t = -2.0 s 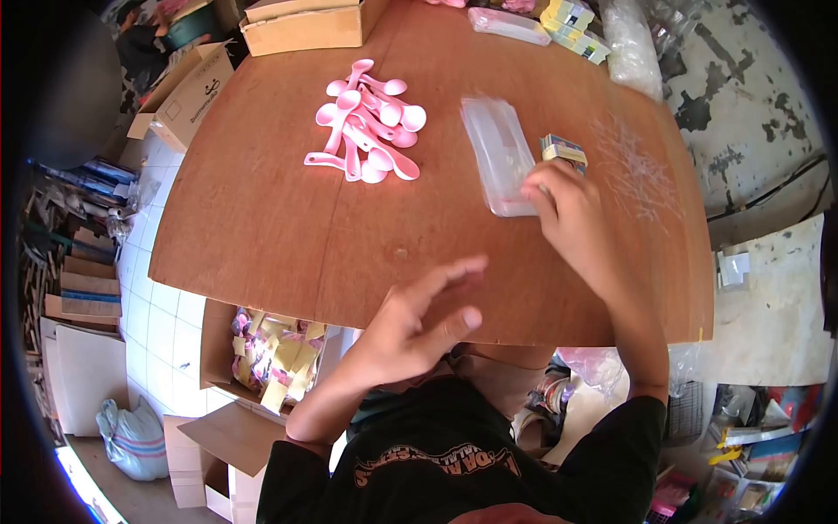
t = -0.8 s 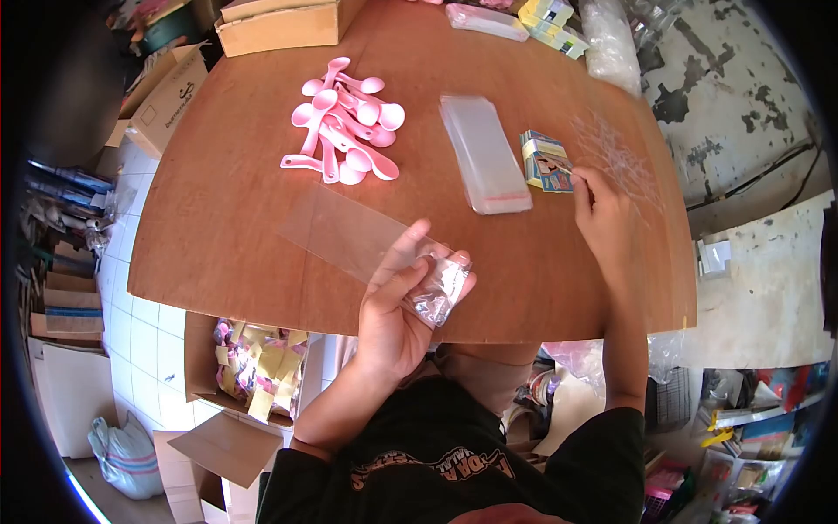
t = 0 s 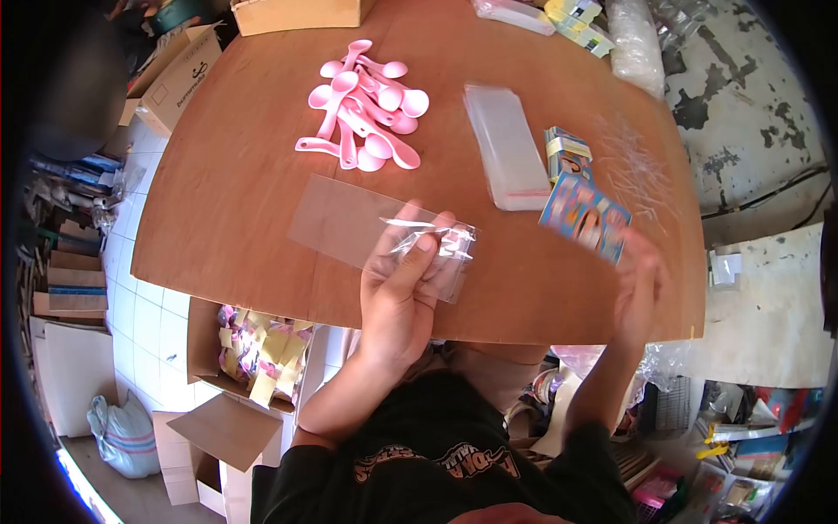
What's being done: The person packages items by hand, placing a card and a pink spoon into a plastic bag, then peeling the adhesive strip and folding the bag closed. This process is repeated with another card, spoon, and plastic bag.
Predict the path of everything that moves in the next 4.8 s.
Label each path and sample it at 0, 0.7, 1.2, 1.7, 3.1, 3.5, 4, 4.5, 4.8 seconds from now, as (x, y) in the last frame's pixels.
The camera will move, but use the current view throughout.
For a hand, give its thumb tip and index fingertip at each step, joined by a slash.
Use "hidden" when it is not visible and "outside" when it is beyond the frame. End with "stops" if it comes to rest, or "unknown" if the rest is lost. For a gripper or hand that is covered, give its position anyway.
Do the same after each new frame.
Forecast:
clear plastic bag: (380, 238) (379, 235) (399, 241) (418, 254) (417, 277) (332, 272) (334, 272) (345, 277) (351, 264)
blue printed card with yellow back: (585, 217) (485, 265) (460, 267) (446, 255) (367, 263) (260, 246) (266, 237) (282, 242) (293, 239)
pink plastic spoon: (403, 96) (403, 96) (403, 96) (403, 96) (403, 96) (403, 96) (485, 105) (506, 143) (508, 143)
left hand: (424, 238)/(417, 206) (428, 237)/(420, 201) (453, 256)/(448, 211) (482, 284)/(481, 244) (426, 276)/(441, 231) (297, 249)/(313, 201) (311, 250)/(328, 205) (327, 260)/(342, 212) (327, 249)/(341, 201)
right hand: (631, 243)/(627, 232) (504, 309)/(514, 296) (491, 313)/(502, 292) (486, 301)/(499, 284) (452, 301)/(465, 274) (437, 184)/(431, 171) (491, 115)/(491, 105) (511, 123)/(527, 131) (523, 153)/(530, 149)

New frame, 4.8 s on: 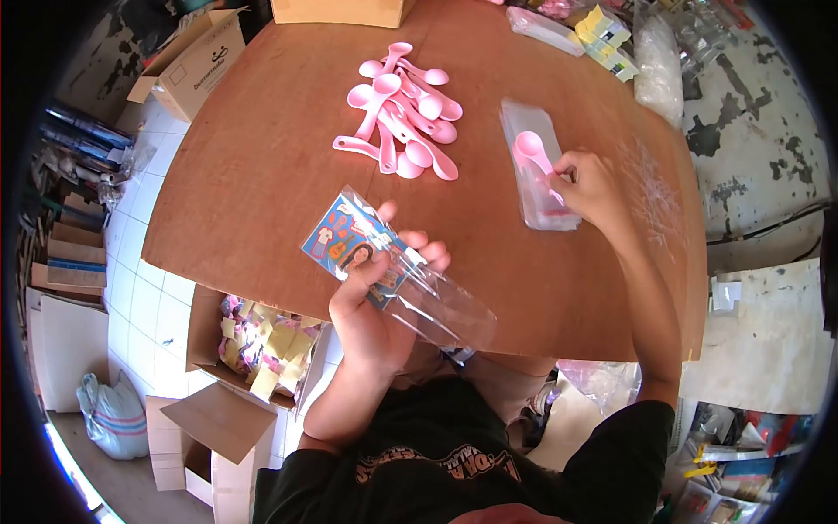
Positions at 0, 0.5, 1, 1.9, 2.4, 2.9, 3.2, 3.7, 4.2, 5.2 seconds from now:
clear plastic bag: (398, 272) (375, 253) (436, 273) (541, 206) (529, 308) (551, 318) (536, 303) (526, 275) (560, 285) (584, 249)
blue printed card with yellow back: (359, 246) (326, 238) (397, 248) (511, 234) (495, 364) (505, 359) (511, 357) (514, 319) (540, 321) (574, 268)
pink plastic spoon: (542, 164) (501, 295) (476, 303) (535, 215) (517, 321) (512, 315) (509, 312) (505, 282) (534, 289) (578, 245)
thin adhesive backing strip: hidden hidden hidden hidden (539, 241) (555, 271) (629, 228) (631, 180) hidden hidden
left hand: (378, 256)/(390, 207) (314, 226)/(342, 187) (418, 245)/(432, 210) (472, 258)/(434, 180) (515, 275)/(530, 248) (527, 311)/(556, 269) (504, 294)/(527, 253) (497, 264)/(500, 235) (538, 278)/(543, 261) (550, 280)/(536, 201)
right hand: (556, 175)/(562, 171) (537, 318)/(515, 303) (520, 331)/(501, 273) (593, 194)/(583, 195) (558, 274)/(568, 255) (573, 279)/(577, 269) (648, 186)/(641, 193) (646, 181)/(636, 168) (663, 181)/(654, 174) (610, 259)/(612, 249)

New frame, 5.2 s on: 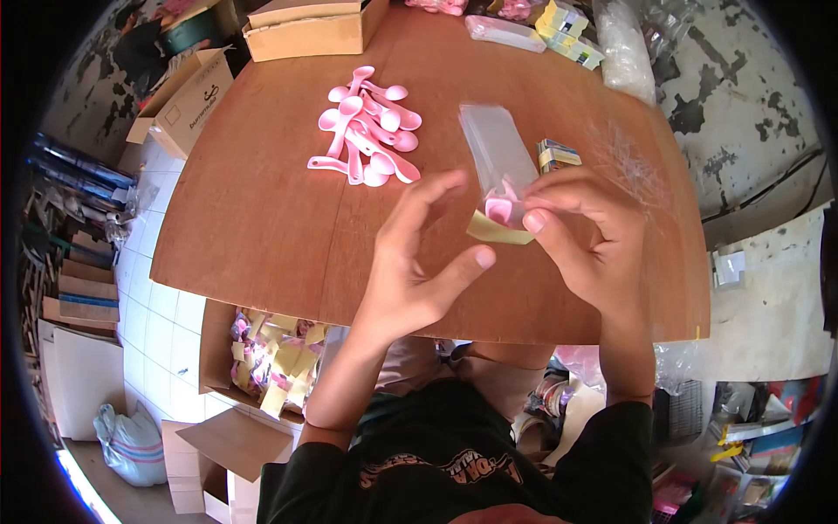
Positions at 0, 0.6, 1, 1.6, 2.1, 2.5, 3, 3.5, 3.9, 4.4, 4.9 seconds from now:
clear plastic bag: (504, 210) (472, 237) (473, 256) (471, 268) (446, 318) (313, 362) hidden hidden hidden hidden hidden
blue printed card with yellow back: (498, 229) (470, 276) (467, 290) (463, 292) (440, 339) (315, 368) hidden hidden hidden hidden hidden
pink plastic spoon: (499, 207) (458, 228) (460, 238) (454, 243) (434, 304) hidden hidden hidden hidden hidden hidden
clear plastic bag: (498, 155) (498, 155) (498, 155) (498, 155) (498, 155) (498, 155) (501, 158) (430, 236) (414, 245) (398, 229) (393, 225)
blue printed card with yellow back: (560, 156) (560, 156) (560, 156) (560, 156) (560, 156) (560, 156) (560, 156) (560, 156) (559, 168) (529, 244) (500, 237)
left hand: (486, 248)/(460, 178) (471, 234)/(463, 197) (445, 224)/(459, 208) (428, 236)/(450, 230) (431, 331)/(426, 302) (326, 388)/(320, 363) (456, 406)/(489, 359) (463, 260)/(482, 243) (441, 251)/(439, 217) (430, 228)/(419, 197) (434, 222)/(418, 192)
right hand: (534, 215)/(534, 205) (502, 226)/(495, 213) (508, 227)/(499, 211) (511, 240)/(495, 240) (476, 311)/(481, 285) (529, 187)/(529, 182) (529, 189)/(531, 188) (501, 305)/(497, 295) (573, 200)/(571, 188) (574, 265)/(565, 257) (516, 288)/(521, 273)

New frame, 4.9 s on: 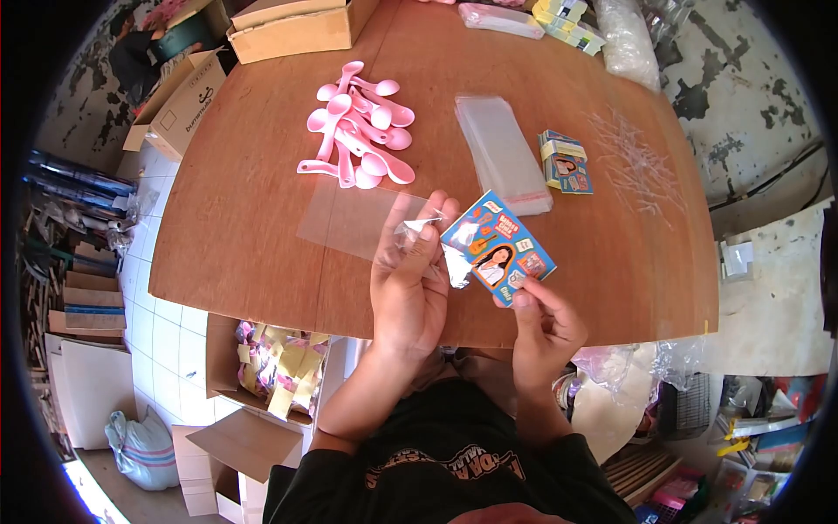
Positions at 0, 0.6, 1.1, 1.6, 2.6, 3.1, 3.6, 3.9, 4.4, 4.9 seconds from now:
clear plastic bag: (385, 233) (413, 241) (445, 246) (440, 264) (387, 279) (340, 275) (344, 272) (332, 266) (309, 246) (331, 247)
blue printed card with yellow back: (498, 249) (467, 259) (449, 243) (443, 265) (364, 251) (296, 259) (299, 253) (283, 254) (261, 243) (286, 240)
pink plastic spoon: (385, 159) (385, 159) (385, 159) (385, 159) (385, 159) (387, 156) (436, 197) (431, 188) (415, 215) (406, 260)
left hand: (427, 230)/(410, 196) (453, 239)/(444, 200) (492, 277)/(491, 235) (425, 240)/(429, 197) (378, 256)/(401, 211) (306, 256)/(310, 216) (311, 250)/(320, 209) (293, 249)/(297, 209) (268, 235)/(264, 200) (295, 232)/(292, 193)
right hand: (518, 297)/(524, 280) (516, 290)/(528, 255) (492, 286)/(515, 257) (486, 293)/(493, 259) (437, 311)/(438, 297) (376, 165)/(385, 146) (452, 177)/(435, 178) (443, 180)/(426, 176) (431, 233)/(432, 225) (443, 264)/(437, 242)

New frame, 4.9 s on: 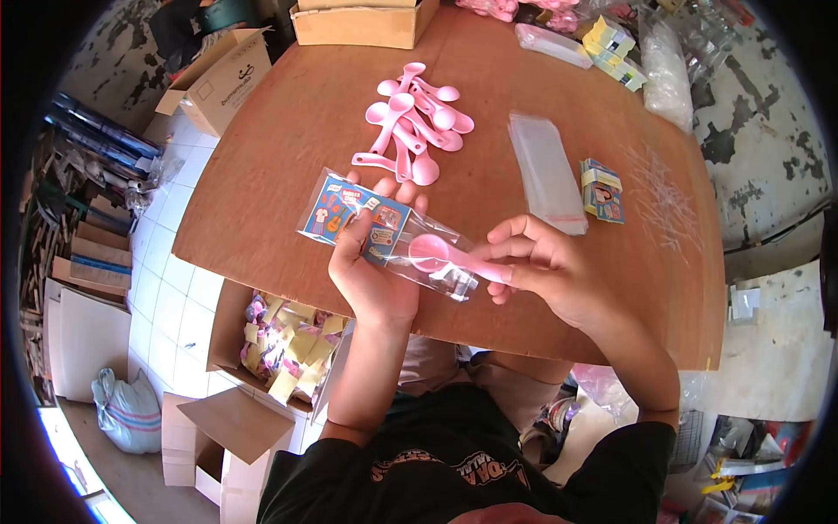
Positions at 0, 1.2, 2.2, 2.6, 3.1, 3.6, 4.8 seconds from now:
clear plastic bag: (390, 236) (534, 152) (561, 305) (534, 274) (550, 244) (557, 243) (530, 266)
blue printed card with yellow back: (355, 220) (503, 178) (542, 339) (516, 322) (534, 273) (553, 269) (520, 292)
pink plastic spoon: (458, 259) (516, 146) (505, 241) (498, 284) (519, 251) (535, 240) (510, 241)
thin adhesive backing strip: hidden hidden (567, 256) (662, 173) hidden hidden hidden
left hand: (363, 214)/(359, 176) (471, 238)/(428, 169) (533, 288)/(557, 253) (498, 256)/(502, 213) (516, 232)/(516, 203) (538, 229)/(546, 202) (490, 228)/(510, 218)
right hand: (499, 266)/(495, 246) (581, 147)/(581, 149) (589, 270)/(598, 265) (682, 176)/(671, 173) (685, 183)/(685, 165) (579, 246)/(576, 228) (570, 238)/(556, 233)

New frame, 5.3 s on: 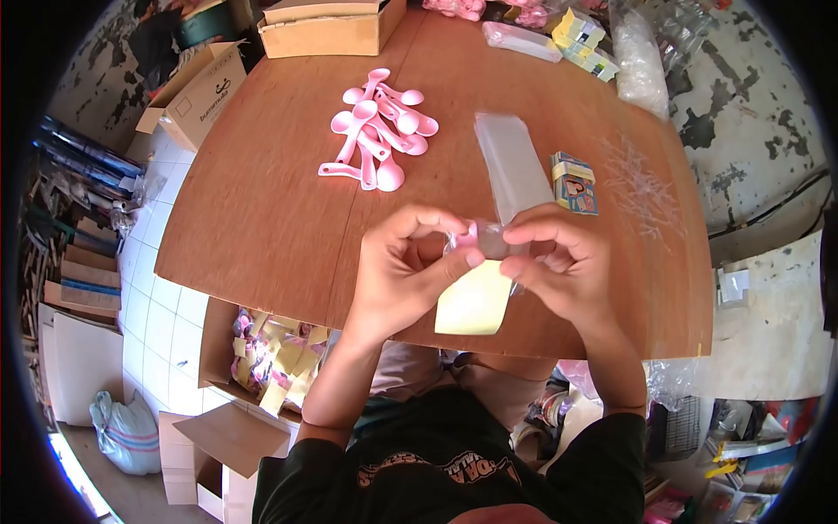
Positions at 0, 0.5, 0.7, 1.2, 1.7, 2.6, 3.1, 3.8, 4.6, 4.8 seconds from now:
clear plastic bag: (477, 269) (322, 370) hidden hidden hidden hidden hidden hidden hidden hidden
blue printed card with yellow back: (474, 299) (327, 374) hidden hidden hidden hidden hidden hidden hidden hidden
clear plastic bag: (513, 166) (513, 166) (513, 166) (520, 171) (479, 253) (437, 260) (440, 247) (429, 238) (448, 240) (443, 236)
blue printed card with yellow back: (575, 183) (575, 183) (575, 183) (575, 183) (575, 183) (576, 183) (550, 273) (496, 266) (497, 269) (485, 278)
left hand: (466, 251)/(465, 230) (330, 374)/(328, 343) (354, 387)/(357, 365) (459, 418)/(473, 408) (480, 281)/(494, 257) (416, 243)/(433, 212) (439, 241)/(440, 204) (439, 228)/(418, 190) (451, 238)/(432, 195) (447, 231)/(426, 188)
right hand: (509, 264)/(507, 238) (547, 209)/(545, 201) (535, 204)/(542, 197) (556, 176)/(559, 176) (501, 320)/(503, 310) (599, 198)/(596, 194) (586, 283)/(586, 266) (515, 309)/(522, 290) (508, 312)/(514, 298) (501, 320)/(506, 303)

